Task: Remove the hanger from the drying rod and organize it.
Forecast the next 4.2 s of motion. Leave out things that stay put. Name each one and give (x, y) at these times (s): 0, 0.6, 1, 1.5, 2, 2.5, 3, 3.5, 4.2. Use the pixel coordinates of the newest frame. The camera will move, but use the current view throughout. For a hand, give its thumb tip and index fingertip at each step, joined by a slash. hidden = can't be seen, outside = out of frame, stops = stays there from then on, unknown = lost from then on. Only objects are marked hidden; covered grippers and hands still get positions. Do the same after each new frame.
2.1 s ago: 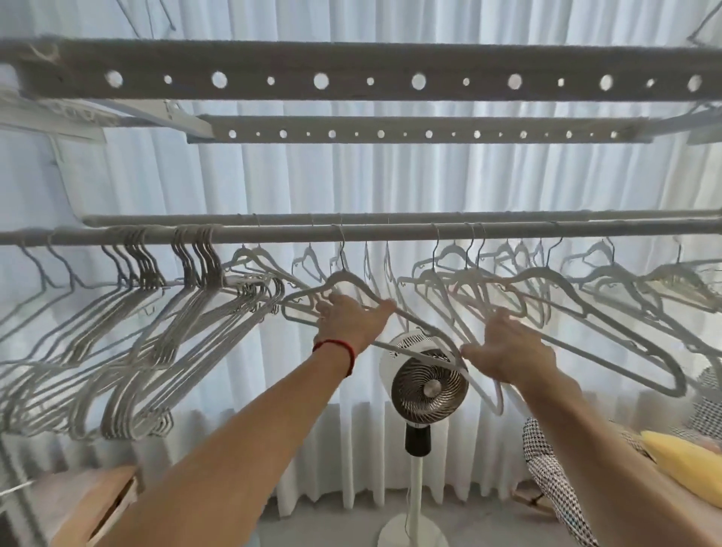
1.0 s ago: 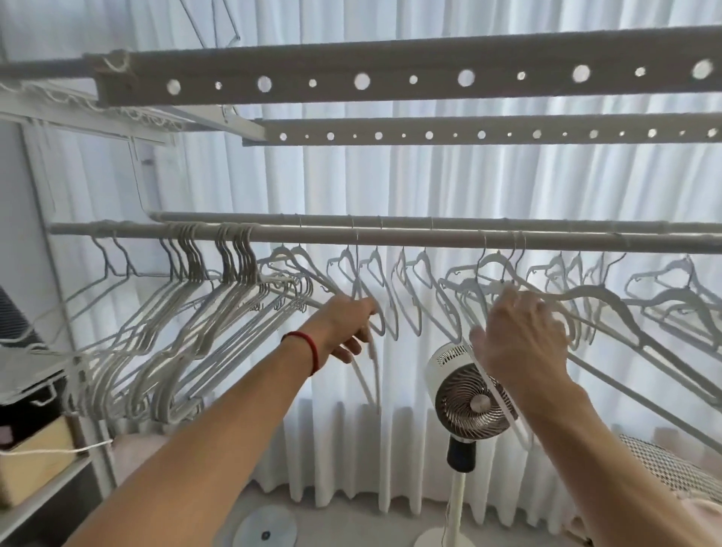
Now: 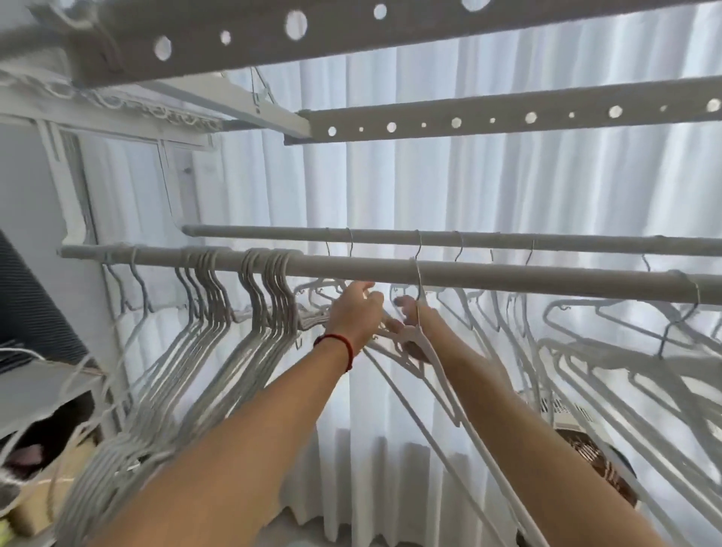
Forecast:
white plastic hanger: (327, 299) (320, 278) (318, 305) (343, 312) (360, 319) (332, 329) (344, 336) (370, 361) (333, 420)
white plastic hanger: (378, 310) (341, 289) (352, 303) (383, 308) (395, 312) (383, 359) (382, 366) (421, 375) (433, 417)
left hand: (375, 294)/(377, 289) (343, 288)/(348, 299) (342, 301)/(341, 290) (373, 305)/(382, 316) (384, 319)/(389, 324) (345, 303)/(343, 304) (344, 316)/(349, 322) (381, 331)/(380, 357) (428, 378)/(436, 402)
right hand: (396, 310)/(399, 309) (352, 287)/(354, 297) (357, 299)/(359, 311) (384, 307)/(381, 326) (398, 319)/(387, 336) (397, 364)/(390, 389) (407, 382)/(393, 392) (444, 379)/(424, 377) (450, 382)/(433, 407)

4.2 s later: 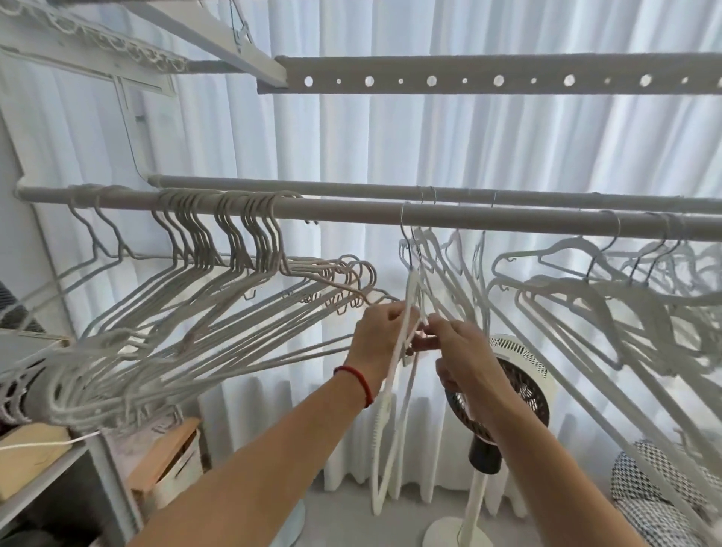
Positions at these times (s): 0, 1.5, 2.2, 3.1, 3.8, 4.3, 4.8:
white plastic hanger: (338, 344) outside outside outside outside outside (367, 449)
white plastic hanger: (423, 338) outside outside outside outside outside (376, 439)
left hand: (416, 310)/(422, 330) outside outside outside outside outside (381, 389)/(381, 397)
right hand: (435, 313)/(419, 335) outside outside outside outside (458, 452)/(459, 494) (417, 232)/(404, 253)

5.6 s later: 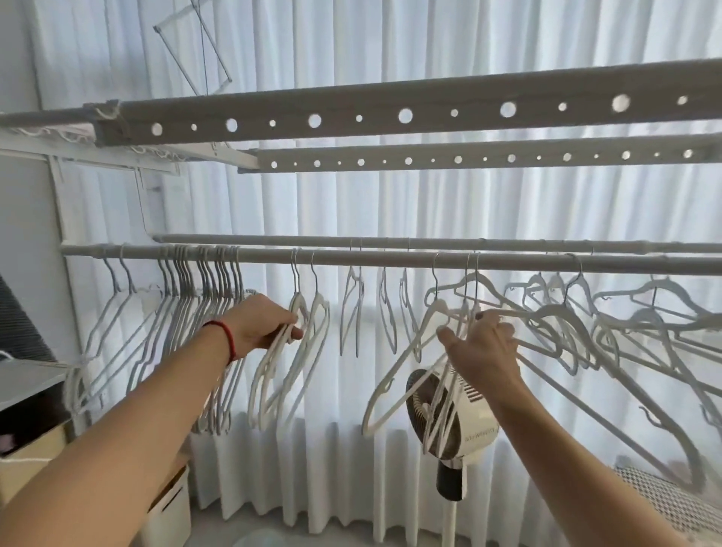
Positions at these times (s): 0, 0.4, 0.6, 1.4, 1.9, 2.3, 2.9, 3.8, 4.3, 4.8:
white plastic hanger: (276, 355) (258, 362) (259, 354) (263, 325) stops
white plastic hanger: (285, 355) (274, 360) (253, 336) stops
white plastic hanger: (347, 310) (347, 310) (347, 310) (343, 289) (358, 305) (351, 295) (343, 368) (306, 368) (317, 363) (313, 355)
white plastic hanger: (358, 310) (358, 310) (358, 310) (355, 311) (367, 316) (354, 294) (348, 368) (364, 370) (357, 348) (351, 363)
white plastic hanger: (387, 310) (387, 310) (387, 310) (377, 307) (391, 314) (383, 309) (371, 290) stops
bunch of white plastic hangers: (446, 367) (449, 364) (453, 335) stops
left hand: (293, 321)/(294, 331) (302, 335)/(279, 314) (326, 319)/(326, 291) (359, 306)/(356, 307) (369, 305)/(371, 310) (353, 277)/(358, 285) (353, 332)/(358, 347) (314, 332)/(323, 353) (318, 336)/(331, 358) (338, 305)/(332, 289)
right hand: (441, 329)/(476, 317) (439, 338)/(473, 325) (415, 319)/(426, 293) (377, 300)/(383, 299) (379, 296)/(385, 296) (377, 288)/(382, 293) (349, 324)/(349, 336) (354, 319)/(357, 339) (359, 304)/(361, 319) (383, 313)/(386, 308)

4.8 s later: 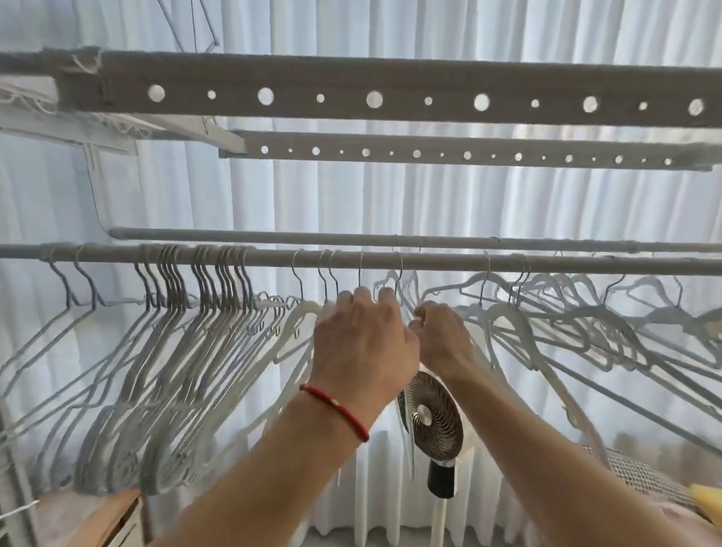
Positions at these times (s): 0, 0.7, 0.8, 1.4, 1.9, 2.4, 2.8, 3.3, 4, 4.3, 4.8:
white plastic hanger: (353, 375) (341, 362) (342, 361) (349, 376) (354, 365) stops
white plastic hanger: (400, 299) (401, 298) (402, 298) (412, 351) (527, 409) (513, 388) (387, 374) (417, 347) (379, 383) (366, 379) (382, 378)
white plastic hanger: (422, 294) (422, 294) (422, 294) (422, 294) (422, 294) (422, 294) hidden hidden (409, 297) (407, 295) (439, 298)
left hand: (404, 319)/(388, 300) (389, 248)/(382, 269) (390, 247)/(383, 269) (387, 256)/(389, 248) (456, 357)/(461, 342) (500, 369)/(445, 332) (383, 340)/(375, 382) (432, 311)/(448, 324) (378, 343)/(387, 356) (373, 338)/(387, 343) (384, 341)/(387, 349)
right hand: (421, 322)/(418, 315) (426, 313)/(418, 310) (420, 308)/(414, 301) (429, 343)/(417, 340) (546, 336)/(544, 318) (652, 277)/(623, 273) (515, 281)/(511, 297) (491, 321)/(479, 325) (423, 317)/(415, 329) (379, 320)/(384, 324) (425, 305)/(427, 303)

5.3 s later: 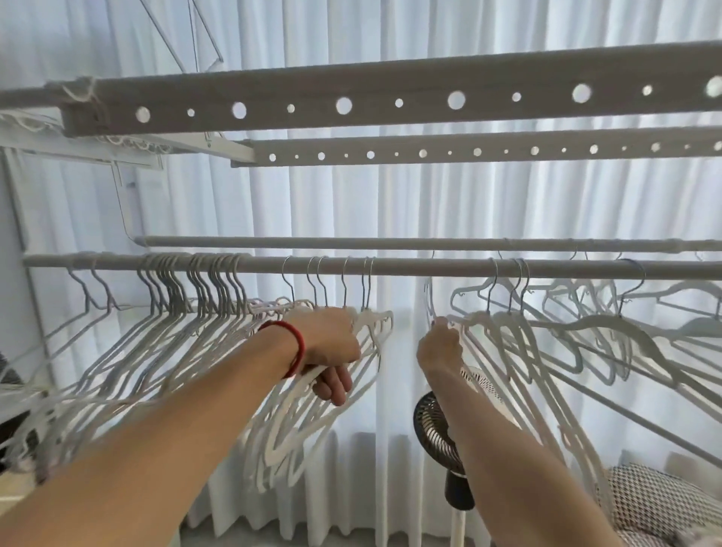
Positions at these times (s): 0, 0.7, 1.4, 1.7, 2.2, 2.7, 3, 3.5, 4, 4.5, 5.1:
white plastic hanger: (338, 378) (372, 395) (388, 360) (383, 371) hidden hidden hidden hidden hidden hidden hidden
white plastic hanger: (432, 316) (429, 364) (442, 363) stops
bunch of white plastic hangers: (519, 372) (519, 372) (519, 372) (519, 372) (519, 393) (501, 396) (508, 399) (469, 392) (454, 380) (540, 398) (540, 398)
white plastic hanger: (505, 305) (505, 305) (505, 305) (505, 305) (505, 305) (505, 305) (513, 306) (529, 336) (634, 405) (695, 442) (633, 394)
white plastic hanger: (626, 367) (626, 367) (626, 367) (626, 367) (626, 367) (626, 367) (626, 367) (626, 367) hidden hidden (694, 388)
left hand: (341, 351)/(348, 359) (372, 379)/(379, 358) (422, 369)/(424, 338) (469, 334)/(481, 317) (571, 349)/(585, 337) (548, 340)/(558, 342) (541, 348)/(550, 350) (533, 371)/(525, 351) (548, 395)/(528, 345) (618, 411)/(596, 407) (553, 350)/(563, 351)
right hand: (435, 339)/(439, 329) (449, 414)/(444, 398) (452, 422)/(441, 393) (508, 388)/(487, 387) (609, 396)/(607, 393) (556, 322)/(561, 297) (557, 325)/(549, 325) (563, 332)/(557, 328) (678, 354)/(681, 347) outside (699, 360)/(687, 332)

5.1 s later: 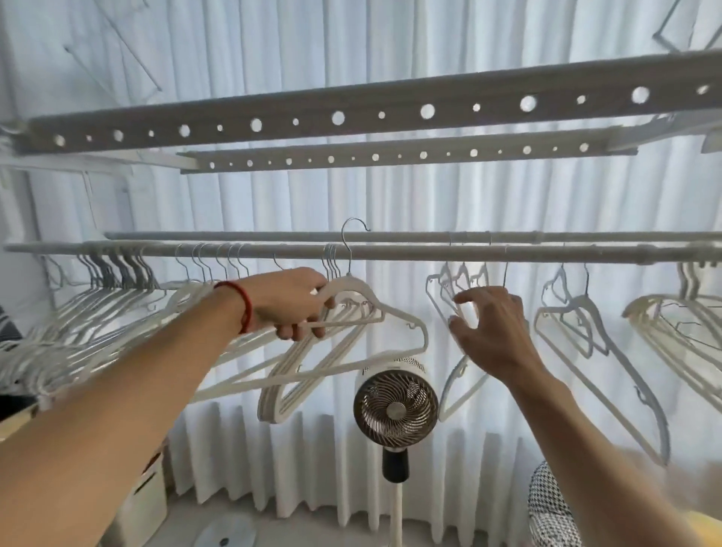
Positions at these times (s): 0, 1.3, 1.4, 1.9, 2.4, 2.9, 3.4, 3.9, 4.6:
white plastic hanger: (338, 333) (375, 350) stops
white plastic hanger: (479, 350) (559, 372) (558, 401) (519, 435) (376, 379) (382, 325) (392, 357) (400, 400) hidden
white plastic hanger: (598, 355) (598, 355) (598, 355) (598, 355) (598, 355) (598, 355) (588, 339) (573, 359) (503, 527)
left hand: (312, 306)/(325, 308) (475, 349)/(472, 337) (492, 379)/(496, 351) (458, 412)/(464, 428) (377, 332)/(397, 341) (380, 291)/(385, 298) (402, 336)/(392, 335) (465, 317)/(451, 304) (442, 530)/(424, 482)
right hand: (452, 321)/(457, 301) (562, 355)/(555, 361) (569, 390)/(560, 399) (584, 418)/(565, 413) (469, 318)/(460, 308) (511, 337)/(500, 329) (617, 372)/(612, 364) (593, 353)/(594, 349) (544, 518)/(535, 525)

